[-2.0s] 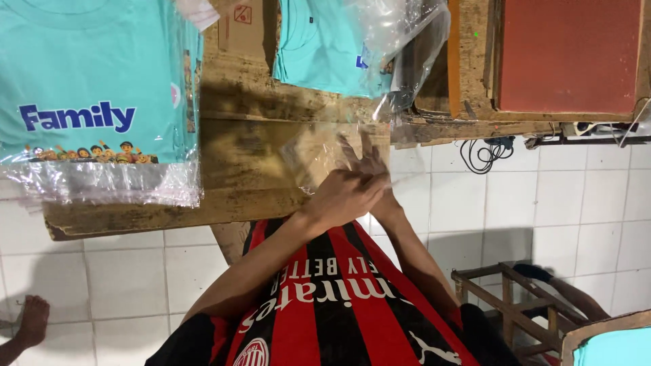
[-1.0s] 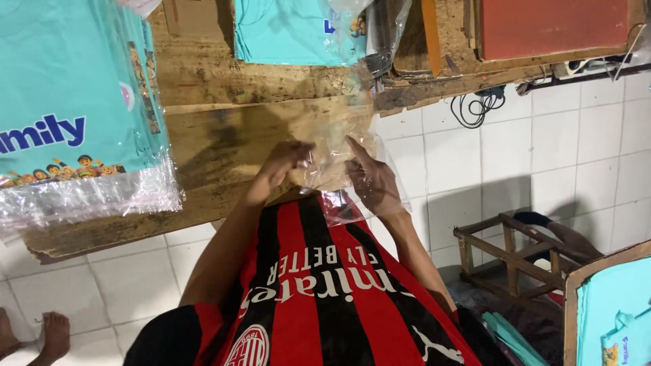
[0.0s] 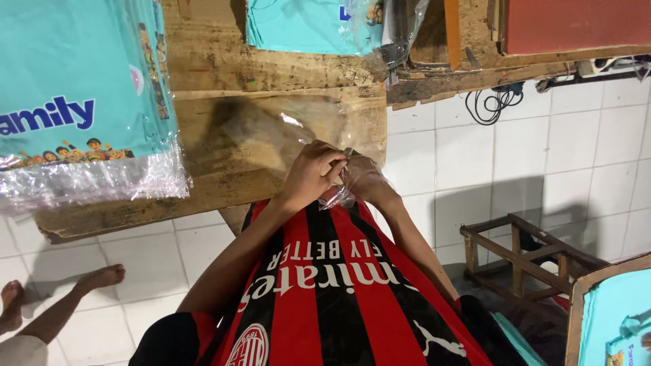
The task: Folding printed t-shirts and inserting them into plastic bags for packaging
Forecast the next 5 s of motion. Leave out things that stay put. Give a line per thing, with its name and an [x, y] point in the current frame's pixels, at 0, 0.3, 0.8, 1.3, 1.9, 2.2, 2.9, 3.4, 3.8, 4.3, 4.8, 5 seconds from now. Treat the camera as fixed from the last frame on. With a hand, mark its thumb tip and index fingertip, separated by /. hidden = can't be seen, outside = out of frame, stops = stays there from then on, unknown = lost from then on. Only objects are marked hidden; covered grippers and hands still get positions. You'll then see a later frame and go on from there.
clear plastic bag: [305, 142] [323, 143] [333, 150] [315, 137] [227, 55] [211, 23] [210, 15] [204, 23] [213, 18] [215, 47] stops
turquoise Family t-shirt: [310, 20] [310, 20] [310, 20] [310, 20] [310, 20] [310, 20] outside [309, 1] [315, 12] [327, 34] [315, 80] [301, 109]
left hand: [344, 164]/[344, 161] [341, 156]/[342, 153] [362, 178]/[362, 179] [268, 113]/[259, 106] outside [261, 58]/[254, 33] [276, 90]/[266, 58] [262, 59]/[247, 22] [248, 40]/[226, 4] [294, 105]/[290, 104] [300, 98]/[288, 106] [284, 126]/[273, 128]
right hand: [337, 171]/[343, 171] [346, 181]/[343, 179] [345, 178]/[344, 165] [312, 143]/[321, 104] [318, 167]/[310, 156] [346, 95]/[341, 90] [365, 35]/[369, 35] [352, 76]/[359, 65] [351, 75]/[348, 79] [357, 68]/[350, 71] [317, 146]/[317, 154] [346, 149]/[348, 153]

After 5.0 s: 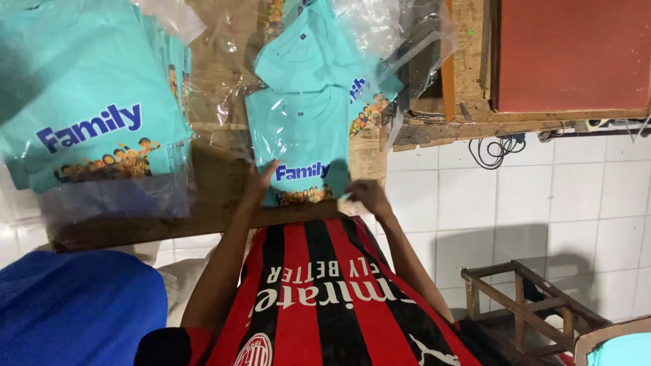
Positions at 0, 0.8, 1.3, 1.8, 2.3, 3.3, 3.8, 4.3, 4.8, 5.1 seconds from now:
clear plastic bag: [232, 91] [232, 91] [232, 91] [245, 122] [277, 109] [287, 143] [281, 145] [284, 158] [281, 170] [274, 185]
turquoise Family t-shirt: [300, 147] [325, 183] [313, 183] [323, 196] [378, 208] [319, 175] [312, 166] [302, 169] [291, 162] [278, 177]
left hand: [286, 159]/[276, 160] [310, 201]/[294, 199] [299, 187]/[315, 192] [237, 170]/[252, 152] [268, 144]/[269, 142] [316, 182]/[318, 173] [280, 209]/[246, 194] [321, 209]/[303, 198] [319, 227]/[313, 216] [318, 239]/[305, 211]
right hand: [343, 185]/[345, 189] [348, 194]/[348, 188] [297, 200]/[334, 179] [327, 213]/[332, 204] [377, 232]/[375, 230] [332, 195]/[330, 175] [327, 195]/[328, 175] [319, 197]/[322, 178] [314, 185]/[311, 166] [296, 194]/[293, 171]

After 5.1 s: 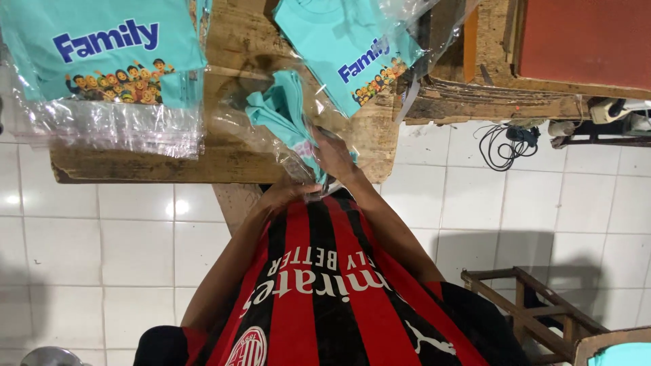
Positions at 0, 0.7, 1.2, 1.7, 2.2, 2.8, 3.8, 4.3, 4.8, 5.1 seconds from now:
clear plastic bag: [285, 127] [286, 126] [290, 126] [291, 133] [306, 111] [240, 78] [36, 7] [35, 4] [61, 2] [48, 0]
turquoise Family t-shirt: [290, 122] [289, 126] [294, 123] [291, 130] [305, 108] [240, 78] outside outside outside outside
left hand: [325, 183]/[313, 161] [310, 169]/[298, 176] [296, 176]/[288, 180] [280, 177]/[274, 174] [226, 125]/[243, 113] [73, 35]/[100, 28] outside outside outside outside
right hand: [306, 147]/[305, 122] [298, 146]/[304, 121] [351, 183]/[345, 178] [346, 142]/[349, 137] [380, 82]/[367, 70] outside [196, 34]/[214, 34] [139, 42]/[168, 24] outside [122, 16]/outside

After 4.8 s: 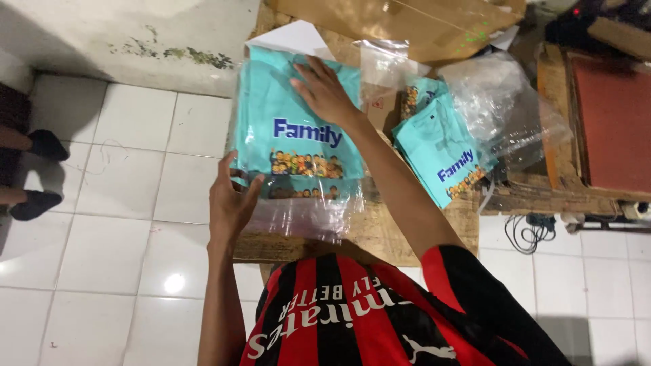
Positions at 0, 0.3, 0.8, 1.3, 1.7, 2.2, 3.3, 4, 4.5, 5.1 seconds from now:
turquoise Family t-shirt: [442, 150] [442, 150] [442, 150] [442, 150] [442, 150] [442, 150] [442, 150] [425, 174] [414, 190] [415, 194]
left hand: [261, 176]/[236, 153] [249, 183]/[245, 170] [276, 163]/[265, 136] [251, 138]/[240, 122] [279, 136]/[269, 117] [280, 141]/[261, 110] [385, 245]/[382, 248] [425, 199]/[399, 204] [412, 211]/[392, 205] [396, 210]/[379, 210]
right hand: [295, 84]/[295, 64] [341, 137]/[352, 112] [313, 161]/[321, 127] [344, 143]/[358, 123] [300, 100]/[303, 82] [351, 114]/[365, 93] [452, 209]/[452, 210] [435, 210]/[432, 219] [465, 218]/[468, 211] [457, 197]/[461, 189]

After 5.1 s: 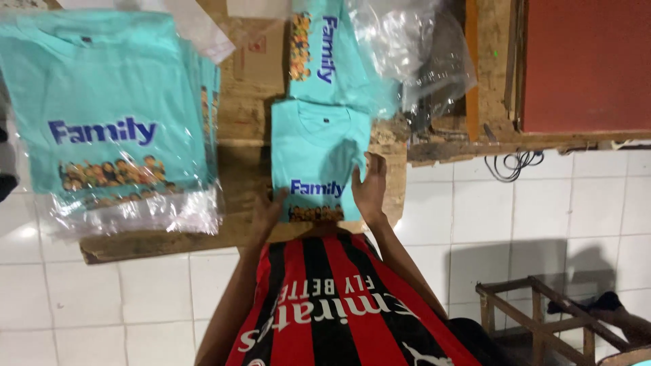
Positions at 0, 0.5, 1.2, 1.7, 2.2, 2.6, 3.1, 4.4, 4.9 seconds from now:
clear plastic bag: hidden outside hidden hidden [216, 5] [274, 78] [292, 91] [307, 81] [304, 85]
left hand: [287, 188]/[277, 186] [278, 193]/[274, 187] [291, 192]/[283, 188] [285, 195]/[272, 181] [247, 276]/[272, 267] [280, 273]/[297, 278] [300, 142]/[304, 139] [286, 142]/[288, 144] [273, 126]/[277, 125]
right hand: [355, 166]/[360, 157] [232, 37]/[235, 29] unknown

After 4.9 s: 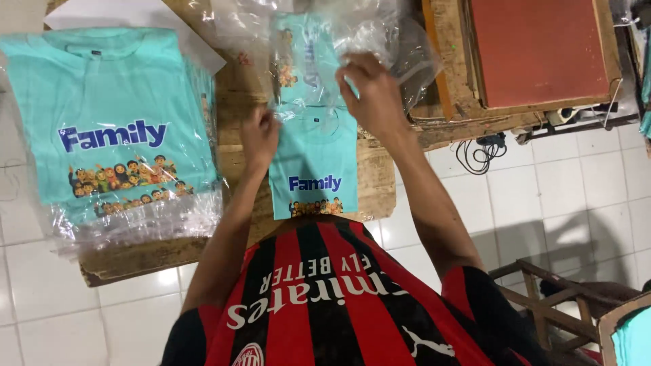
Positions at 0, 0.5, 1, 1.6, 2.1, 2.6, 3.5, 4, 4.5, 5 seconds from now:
clear plastic bag: [300, 66] [399, 31] [328, 62] [294, 99] [297, 138] [328, 110] [354, 92] [361, 74] stops
left hand: [272, 113]/[275, 112] outside/[281, 4] [288, 103]/[275, 87] [254, 114]/[253, 106] [275, 137]/[244, 115] [290, 102]/[291, 97] [319, 106]/[319, 87] [314, 95]/[311, 89] [303, 93]/[302, 111] [306, 82]/[297, 93]
right hand: [341, 77]/[339, 77] [421, 52]/[446, 32] [352, 31]/[351, 27] [335, 114]/[330, 109] [337, 180]/[344, 165] [322, 140]/[345, 120] [354, 130]/[355, 129] [399, 103]/[401, 95] [381, 106]/[385, 114] [384, 113]/[402, 82]

